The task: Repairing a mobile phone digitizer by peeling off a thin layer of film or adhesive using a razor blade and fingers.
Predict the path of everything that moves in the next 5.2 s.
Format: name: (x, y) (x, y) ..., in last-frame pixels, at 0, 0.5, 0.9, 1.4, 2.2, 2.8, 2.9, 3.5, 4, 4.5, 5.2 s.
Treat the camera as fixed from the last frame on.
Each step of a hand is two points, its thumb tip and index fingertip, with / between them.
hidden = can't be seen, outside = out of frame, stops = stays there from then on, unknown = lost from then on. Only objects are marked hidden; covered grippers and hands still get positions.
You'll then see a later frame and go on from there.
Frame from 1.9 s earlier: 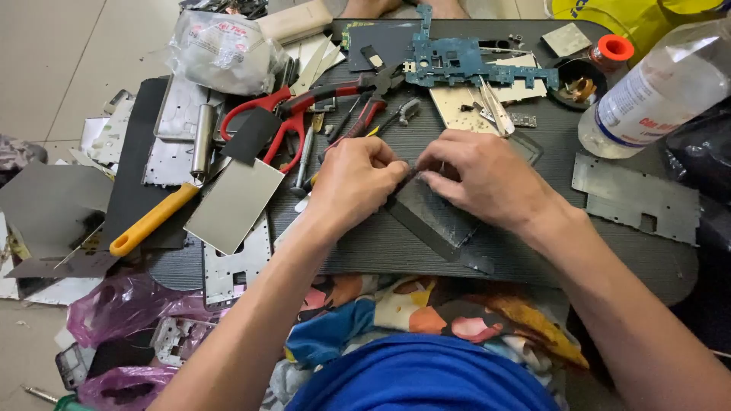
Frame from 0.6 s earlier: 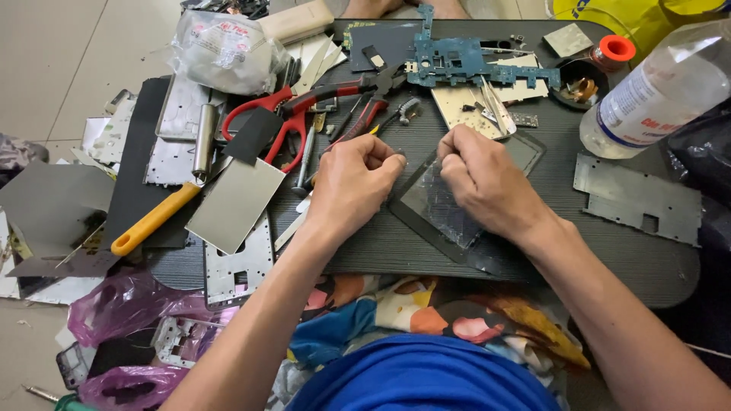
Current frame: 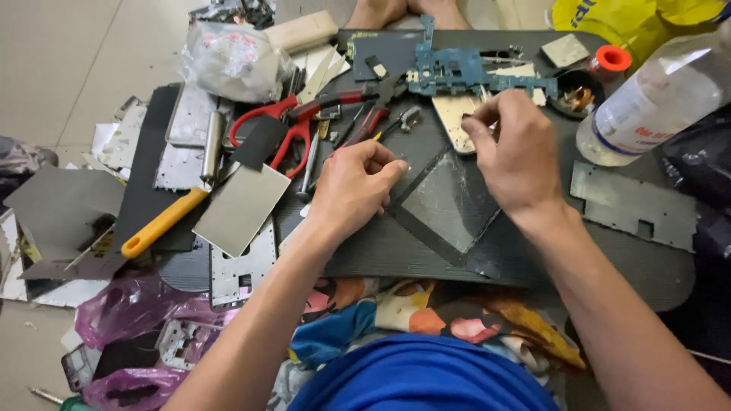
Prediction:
black-framed glass phone digitizer: (466, 191) (466, 191) (456, 189) stops
left hand: (396, 170)/(397, 171) (396, 204)/(394, 213) (390, 204)/(390, 217) (384, 202)/(383, 216) (387, 205)/(384, 216) (386, 208)/(384, 219) (389, 207)/(388, 219) (390, 206)/(390, 218) (393, 206)/(389, 203) (382, 193)/(383, 204) (385, 187)/(386, 196)
right hand: (465, 115)/(479, 121) (464, 187)/(462, 172) (432, 214)/(437, 179) (421, 211)/(428, 176) stops

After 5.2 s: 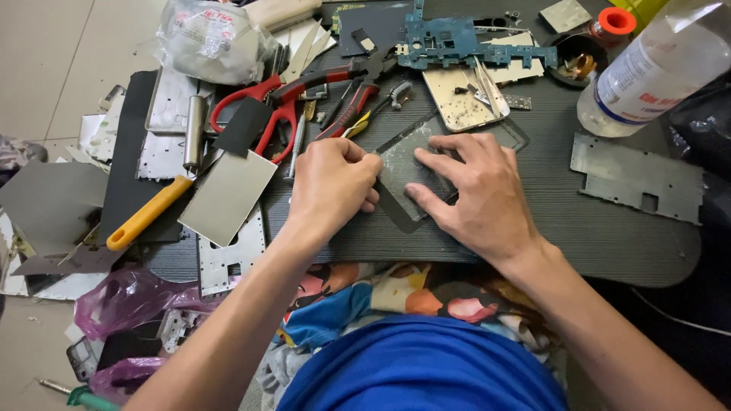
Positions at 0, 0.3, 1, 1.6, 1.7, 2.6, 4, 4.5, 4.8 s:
double-edged razor blade: hidden hidden hidden hidden hidden (382, 157) (376, 173) stops
left hand: (371, 165)/(373, 176) (377, 166)/(379, 178) (374, 169)/(376, 180) (379, 168)/(372, 174) (378, 169)/(375, 170) (379, 163)/(383, 176) (381, 183)/(366, 170) (386, 171)/(367, 180) (373, 176)/(374, 177)

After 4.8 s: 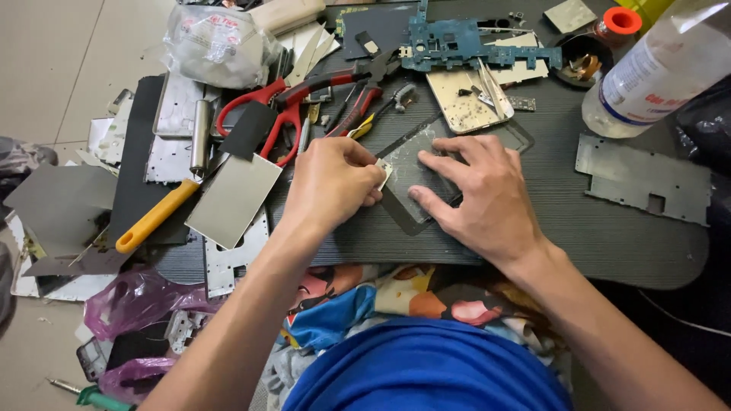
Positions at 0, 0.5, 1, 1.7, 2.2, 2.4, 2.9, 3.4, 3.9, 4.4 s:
left hand: (375, 176)/(376, 178) (373, 169)/(379, 176) (379, 171)/(379, 168) (382, 174)/(381, 166) (374, 168)/(375, 164) (375, 170)/(372, 170) (363, 180)/(364, 183) (375, 188)/(372, 181) (370, 189)/(371, 183) (378, 187)/(372, 195)
right hand: (415, 192)/(420, 155) (417, 193)/(421, 157) (417, 196)/(419, 159) (418, 195)/(420, 158) (417, 194)/(419, 159) (416, 193)/(420, 158) (420, 193)/(421, 161) (420, 187)/(425, 171) (406, 182)/(430, 163) (411, 185)/(427, 158)

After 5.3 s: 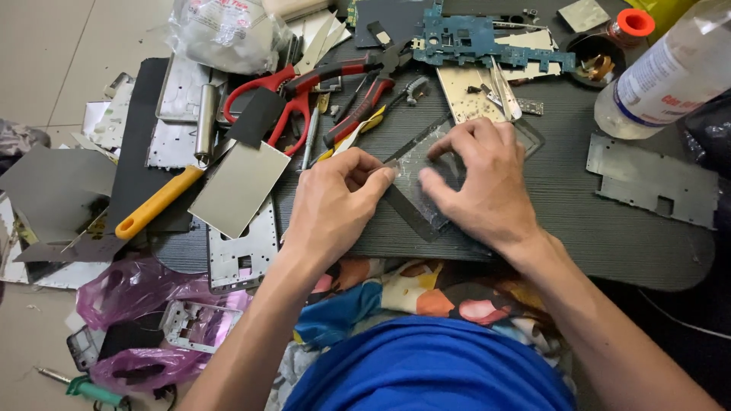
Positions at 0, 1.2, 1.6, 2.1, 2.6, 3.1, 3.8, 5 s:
black-framed glass phone digitizer: (461, 161) (448, 150) stops
double-edged razor blade: (392, 168) (380, 160) (382, 159) (382, 158) (379, 154) (385, 157) (387, 159) (386, 166)
left hand: (386, 176)/(380, 182) (370, 159)/(369, 164) (372, 160)/(369, 165) (375, 165)/(375, 162) (369, 161)/(372, 154) (374, 165)/(378, 160) (375, 166)/(375, 171) (374, 169)/(373, 170)
right hand: (428, 174)/(437, 156) (410, 188)/(413, 147) stops

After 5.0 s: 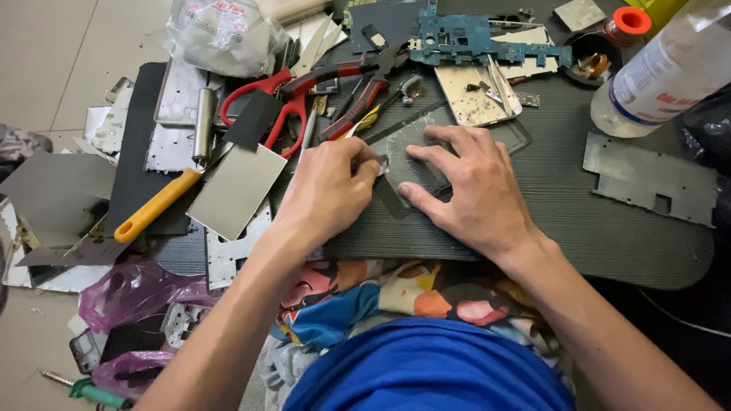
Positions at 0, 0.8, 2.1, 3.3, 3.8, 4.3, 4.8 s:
left hand: (370, 169)/(369, 169) (369, 170)/(370, 168) (374, 171)/(375, 169) (353, 159)/(343, 141) (333, 160)/(329, 152) stops
right hand: (404, 188)/(412, 151) (407, 188)/(412, 150) (407, 190)/(412, 154) (407, 202)/(404, 181) (406, 203)/(401, 183) (405, 202)/(400, 176) (408, 201)/(405, 187)

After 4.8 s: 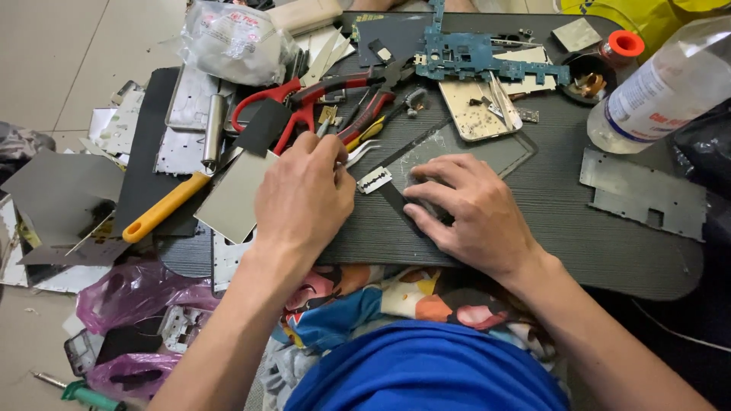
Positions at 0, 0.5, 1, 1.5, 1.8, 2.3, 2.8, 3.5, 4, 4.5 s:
curved metal tweezers: (332, 175) (345, 150) (341, 145) (343, 200) (344, 199) (345, 198) (345, 198) (349, 195) (361, 197) (353, 198)
left hand: (338, 170)/(336, 160) (357, 143)/(351, 138) (353, 146)/(346, 85) (374, 200)/(373, 187) (378, 199)/(376, 194) (378, 200)/(378, 198) (377, 203)/(377, 195) (377, 199)/(379, 193) (390, 198)/(388, 193) (364, 185)/(370, 183)
right hand: (411, 207)/(408, 193) (412, 209)/(407, 194) (411, 209)/(405, 191) (416, 210)/(418, 170) (414, 210)/(416, 168) (415, 208)/(415, 168) (415, 208)/(417, 169) (419, 202)/(415, 176) (423, 190)/(423, 183) (481, 103)/(488, 124)

